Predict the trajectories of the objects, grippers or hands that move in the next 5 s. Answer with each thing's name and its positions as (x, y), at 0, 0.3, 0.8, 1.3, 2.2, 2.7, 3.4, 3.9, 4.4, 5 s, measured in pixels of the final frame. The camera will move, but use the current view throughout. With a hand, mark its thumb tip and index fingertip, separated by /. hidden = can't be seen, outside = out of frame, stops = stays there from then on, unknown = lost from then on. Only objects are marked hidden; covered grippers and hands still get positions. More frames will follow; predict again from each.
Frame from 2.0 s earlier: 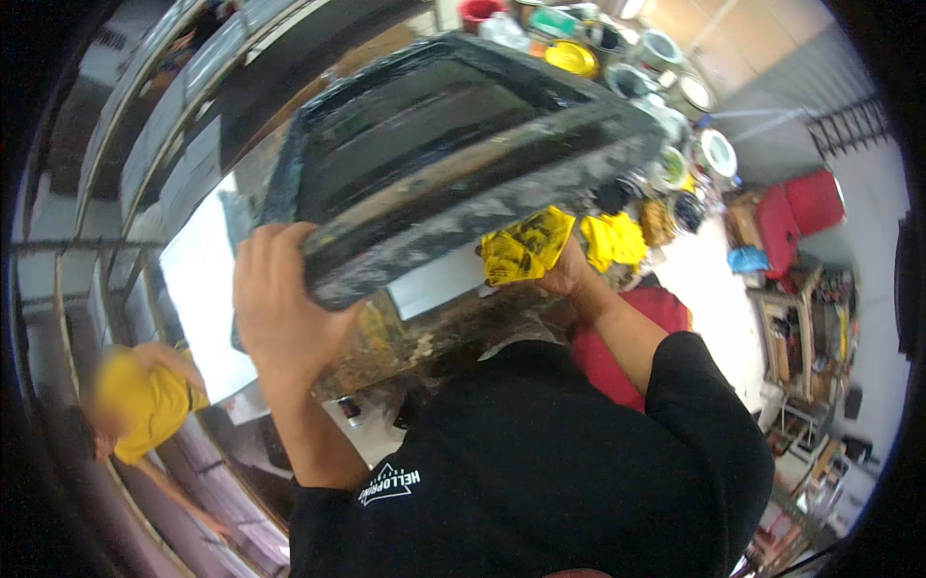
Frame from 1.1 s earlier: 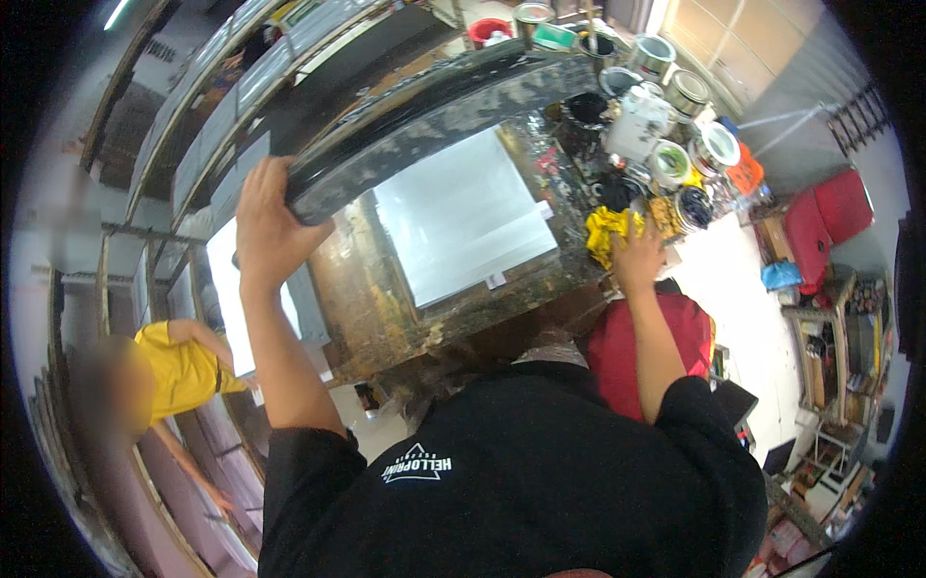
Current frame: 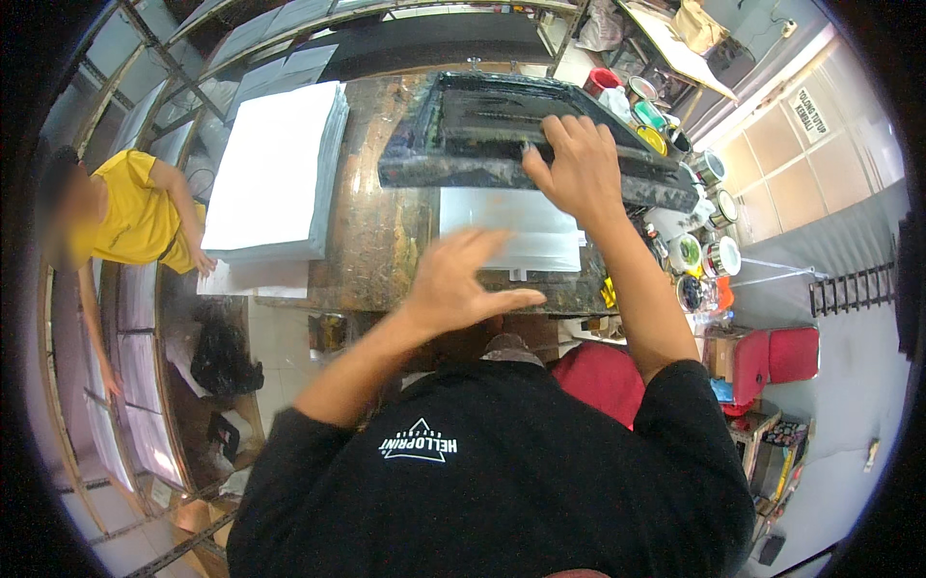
black screen printing frame: (521, 127) (510, 168) (510, 182) (506, 189) (509, 202) (503, 195) (505, 191) (510, 184) (522, 154) (517, 34)
ink-stained squeegee: (543, 133) (526, 229) (518, 271) (510, 258) (505, 92) (503, 102) (501, 95) (512, 176) (540, 209) (551, 22)
white plastic mailer bag: (509, 214) (509, 214) (509, 214) (509, 214) (509, 214) (509, 214) (509, 214) (509, 214) (509, 214) (506, 192)
left hand: (527, 295)/(499, 204) (395, 254)/(437, 269) (403, 280)/(445, 298) (410, 284)/(444, 304) (397, 310)/(438, 329) (395, 312)/(430, 329) (395, 305)/(431, 318) (396, 285)/(435, 305) (360, 230)/(449, 233) (500, 303)/(458, 266)
right hand: (527, 152)/(550, 135) (513, 244)/(518, 206) (507, 279)/(509, 263) (500, 278)/(496, 247) (494, 96)/(501, 91) (485, 107)/(494, 101) (485, 101)/(494, 95) (494, 187)/(501, 175) (520, 207)/(537, 191) (539, 13)/(573, 34)

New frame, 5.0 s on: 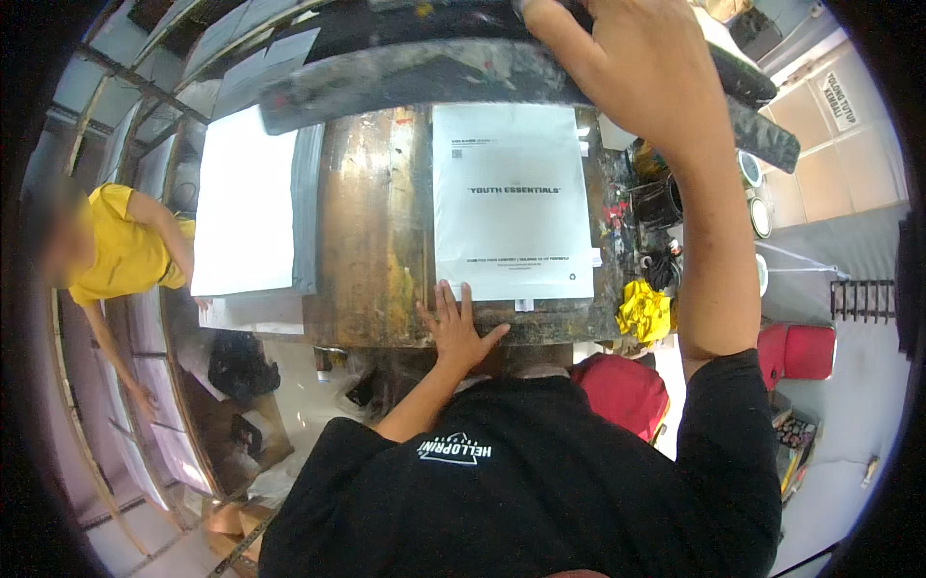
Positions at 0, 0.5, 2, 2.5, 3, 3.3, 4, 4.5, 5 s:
black screen printing frame: (506, 43) (529, 10) (514, 190) (513, 198) (527, 191) (530, 159) outside (468, 18) (509, 181)
ink-stained squeegee: (564, 22) hidden (522, 263) (501, 98) (540, 280) (573, 160) outside outside (531, 248)
white plastic mailer bag: (512, 199) (521, 174) (223, 233) stops
white plastic mailer bag: hidden (524, 259) (524, 259) (524, 259) (524, 259) (524, 259) (510, 190) (299, 226) (247, 218)
left hand: (506, 326)/(461, 284) (437, 252)/(421, 223) (398, 311)/(436, 325) (386, 331)/(424, 334) (376, 313)/(427, 311) (370, 297)/(427, 238) (486, 264)/(457, 227) (189, 259)/(185, 231) (313, 312)/(392, 274)
right hand: (543, 9)/(600, 38) outside (502, 281)/(502, 256) (479, 104)/(490, 96) (511, 282)/(523, 259) (526, 172)/(553, 147) outside outside (505, 256)/(525, 217)

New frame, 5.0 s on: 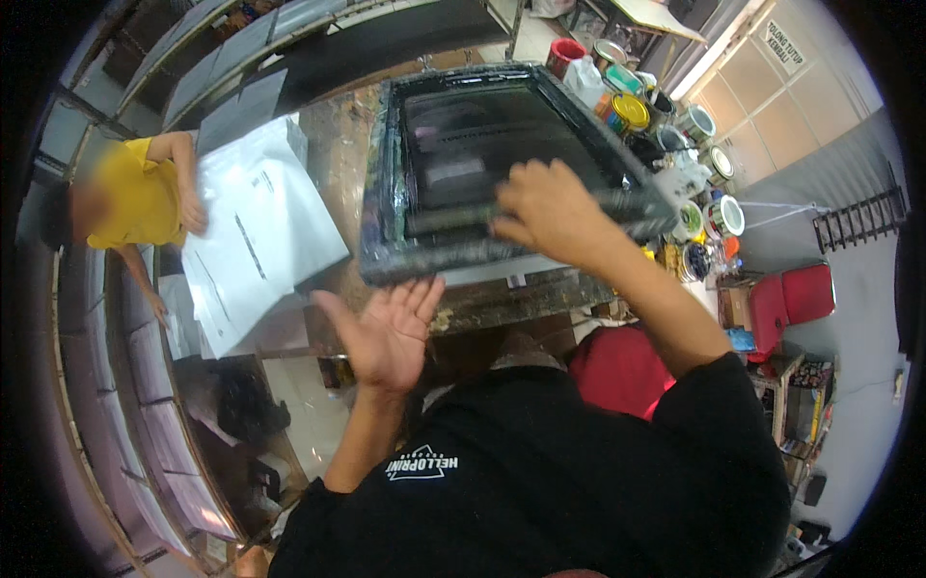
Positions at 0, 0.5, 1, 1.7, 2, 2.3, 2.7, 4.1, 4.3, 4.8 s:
black screen printing frame: (492, 156) (499, 191) (499, 198) (501, 147) (480, 96) (465, 2) outside (501, 189) (496, 196) (502, 187)
ink-stained squeegee: (521, 214) (516, 248) (479, 102) (538, 177) (530, 72) outside hidden (505, 197) (484, 123) (505, 175)
white plastic mailer bag: (499, 270) (499, 270) (499, 270) (499, 270) (497, 199) (498, 173) (413, 185) (253, 242) stops
left hand: (327, 287)/(397, 261) (400, 310)/(429, 323) (392, 324)/(421, 331) (346, 280)/(412, 245) (499, 295)/(458, 261) (513, 257)/(473, 220) (312, 269)/(296, 232) (403, 311)/(436, 324) (397, 320)/(430, 336) (393, 319)/(420, 326)
right hand: (498, 224)/(511, 188) (498, 268)/(493, 240) (454, 110)/(463, 103) (508, 189)/(521, 164) (491, 75)/(507, 48) outside outside (487, 214)/(482, 188) (460, 134)/(466, 122) (481, 189)/(487, 171)

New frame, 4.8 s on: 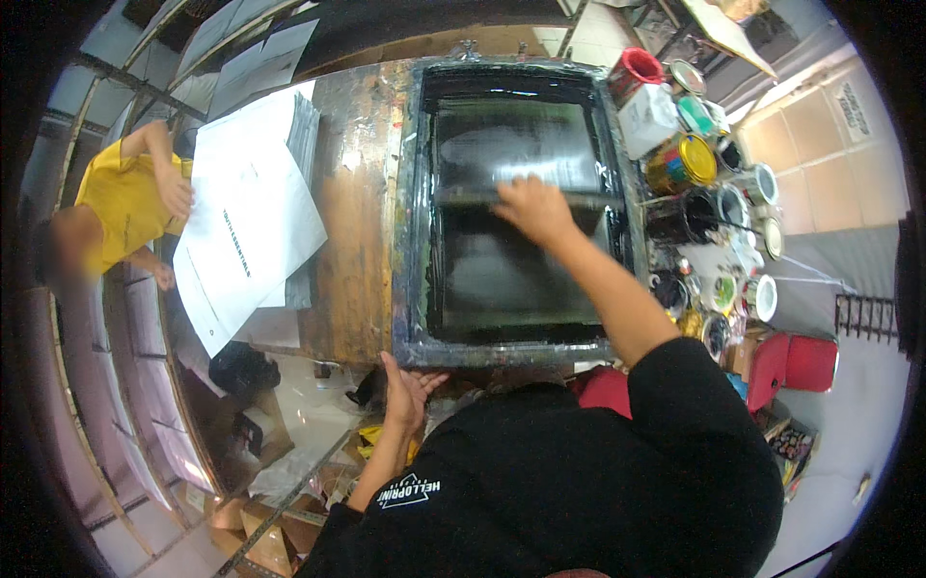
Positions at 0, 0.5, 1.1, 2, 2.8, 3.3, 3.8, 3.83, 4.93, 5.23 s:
black screen printing frame: (521, 210) (537, 221) (524, 12) (486, 192) (516, 207) (520, 210) (533, 228) (525, 229) (462, 67) (512, 143)
ink-stained squeegee: (527, 198) (603, 219) outside (567, 192) (514, 142) (523, 176) (597, 230) (591, 225) outside (625, 125)
white plastic mailer bag: (538, 240) (538, 240) (535, 199) (235, 221) (235, 221) (235, 221) (235, 221) (235, 221) hidden hidden
white plastic mailer bag: hidden hidden (519, 289) (519, 289) (519, 289) (519, 289) (519, 289) (519, 289) (276, 217) (248, 193)
left hand: (381, 351)/(411, 347) (466, 324)/(443, 263) (492, 281)/(474, 246) (344, 314)/(363, 243) (385, 342)/(416, 350) (379, 353)/(413, 345) (423, 344)/(433, 274) (479, 335)/(451, 268) (174, 265)/(167, 231) (353, 238)/(336, 194)
right hand: (496, 210)/(506, 190) (533, 212)/(574, 182) outside (548, 212)/(571, 116) (484, 154)/(492, 136) (489, 185)/(506, 169) (523, 241)/(566, 207) (524, 226)/(569, 192) outside (579, 122)/(607, 55)

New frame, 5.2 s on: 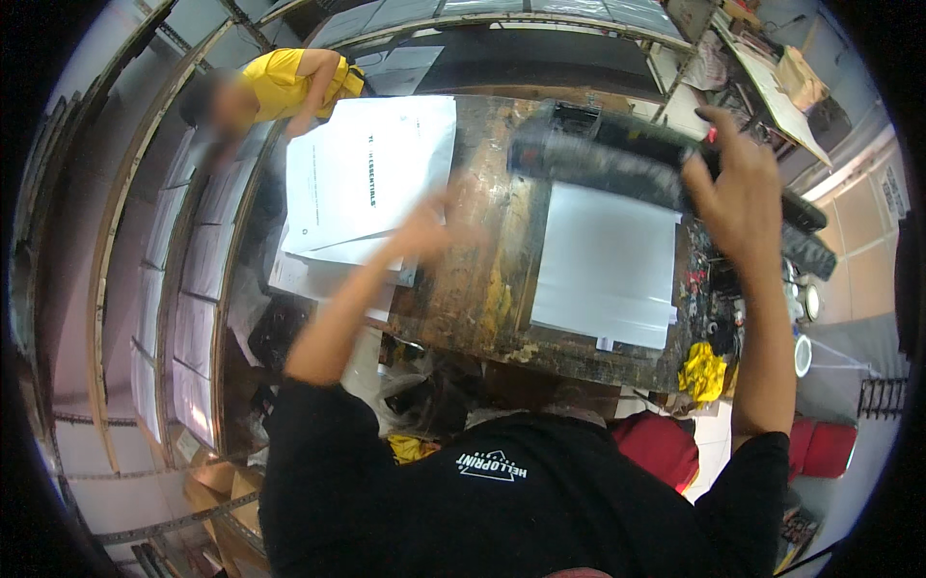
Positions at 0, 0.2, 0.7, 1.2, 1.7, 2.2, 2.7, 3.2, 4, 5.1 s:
black screen printing frame: (651, 162) (621, 228) (599, 245) (602, 244) (624, 242) (667, 174) (653, 85) (623, 116) (601, 247) (625, 247)
ink-stained squeegee: (716, 159) (638, 309) (604, 267) (604, 153) (635, 328) (704, 152) (698, 115) (690, 83) (601, 318) (627, 331)
white plastic mailer bag: (608, 263) hidden hidden hidden hidden (599, 264) (584, 234) (337, 204) (365, 177) (365, 177)
left hand: (474, 232)/(458, 195) (458, 320)/(526, 321) (478, 334)/(496, 353) (470, 348)/(492, 361) (448, 324)/(515, 326) (572, 367)/(542, 316) (497, 266)/(485, 237) (232, 231)/(215, 215) (480, 330)/(504, 348) (460, 328)/(498, 334)
right hand: (693, 153)/(708, 118) (617, 322)/(622, 290) (582, 279)/(587, 254) (582, 154)/(593, 148) (607, 327)/(626, 305) (677, 145)/(710, 156) (689, 76)/(703, 65) (688, 87)/(696, 63) (580, 333)/(583, 304) (604, 328)/(622, 311)

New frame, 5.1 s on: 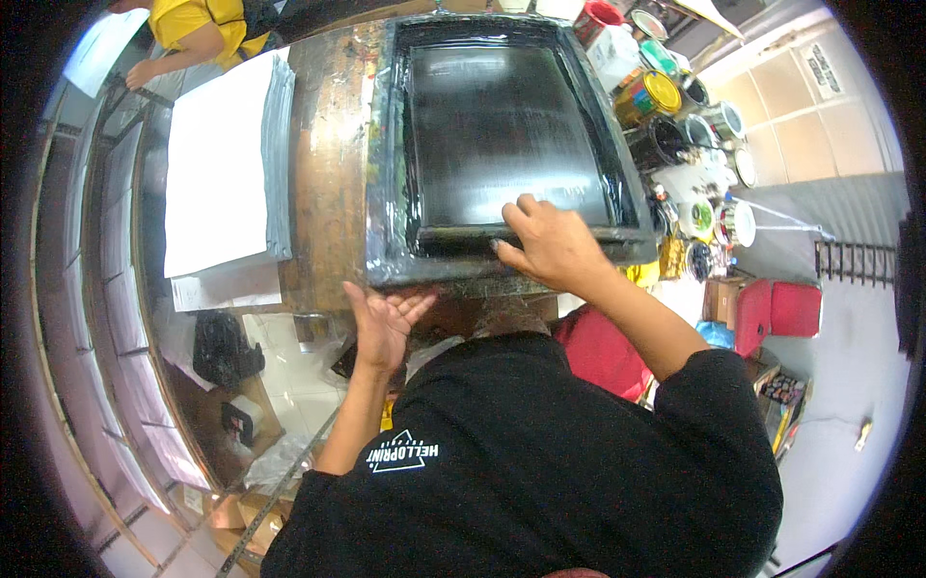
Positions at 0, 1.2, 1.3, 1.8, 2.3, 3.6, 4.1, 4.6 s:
black screen printing frame: (506, 144) outside outside (493, 5) (497, 119) (491, 145) (510, 80) outside
ink-stained squeegee: (528, 238) hidden hidden outside (534, 208) (505, 137) (574, 82) outside
white plastic mailer bag: hidden (490, 134) (498, 115) (292, 167) (235, 182) (235, 182) hidden hidden
white plastic mailer bag: hidden hidden (488, 175) (488, 175) (488, 175) (488, 175) (488, 175) (496, 139)
left hand: (338, 283)/(393, 273) (490, 245)/(466, 211) (479, 190)/(468, 169) (173, 223)/(179, 216) (313, 264)/(403, 241) (366, 290)/(404, 289) (467, 246)/(435, 193) (498, 234)/(472, 194)
right hand: (500, 241)/(517, 217) outside outside outside (508, 225)/(518, 186) (469, 145)/(484, 130) (514, 86)/(550, 66) outside

